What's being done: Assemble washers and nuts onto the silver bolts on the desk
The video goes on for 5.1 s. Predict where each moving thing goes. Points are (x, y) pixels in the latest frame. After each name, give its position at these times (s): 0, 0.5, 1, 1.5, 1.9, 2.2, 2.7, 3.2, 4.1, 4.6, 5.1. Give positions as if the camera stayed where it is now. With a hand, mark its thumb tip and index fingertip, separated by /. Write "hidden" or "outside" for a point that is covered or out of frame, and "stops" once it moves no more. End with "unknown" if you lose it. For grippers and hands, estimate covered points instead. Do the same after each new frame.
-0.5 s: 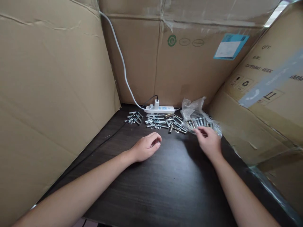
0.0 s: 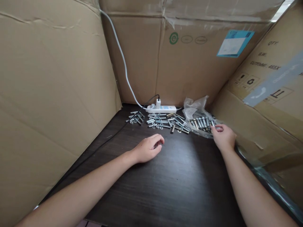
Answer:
silver bolt: (164, 125) (164, 125) (164, 125) (164, 125) (161, 126) (159, 127) (156, 130) (147, 124) (151, 129) stops
small silver washer: hidden hidden hidden hidden (150, 125) (154, 127) (157, 129) hidden hidden hidden hidden
left hand: (161, 147)/(163, 146) (157, 142)/(159, 144) (148, 131)/(149, 128) (150, 129)/(150, 128) (150, 128)/(151, 127) (154, 130)/(155, 128) (157, 133)/(158, 132) (150, 124)/(151, 130) (152, 130)/(153, 132) (153, 131)/(153, 134) (153, 132)/(154, 135)
right hand: (212, 127)/(214, 128) (215, 128)/(214, 128) (184, 131)/(182, 130) (168, 129)/(167, 129) (168, 128)/(167, 126) (165, 130)/(163, 128) (157, 137)/(156, 136) (164, 132)/(162, 129) (163, 134)/(162, 133) (163, 135)/(163, 133) (163, 136)/(163, 135)

